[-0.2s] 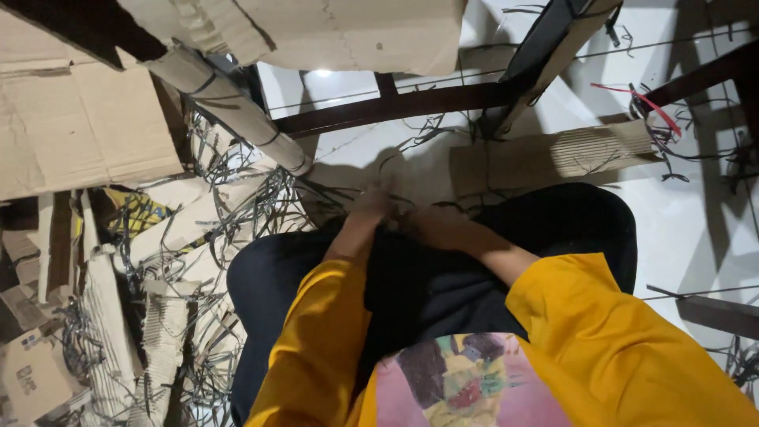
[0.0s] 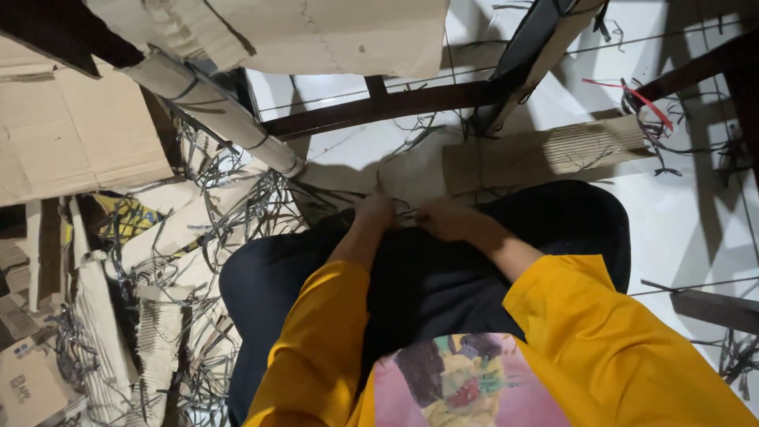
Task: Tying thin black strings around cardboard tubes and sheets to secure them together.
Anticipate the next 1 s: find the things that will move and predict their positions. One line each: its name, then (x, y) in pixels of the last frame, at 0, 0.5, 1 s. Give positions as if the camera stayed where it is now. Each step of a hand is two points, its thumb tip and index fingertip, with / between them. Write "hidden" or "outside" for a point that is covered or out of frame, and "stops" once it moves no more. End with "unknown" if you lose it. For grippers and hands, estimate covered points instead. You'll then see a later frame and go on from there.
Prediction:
short black string piece: (406, 213) (464, 186) (441, 146)
left hand: (387, 212)/(384, 193) (396, 235)/(392, 235) (392, 229)/(391, 234)
right hand: (413, 222)/(412, 220) (459, 173)/(472, 174) (447, 162)/(433, 156)

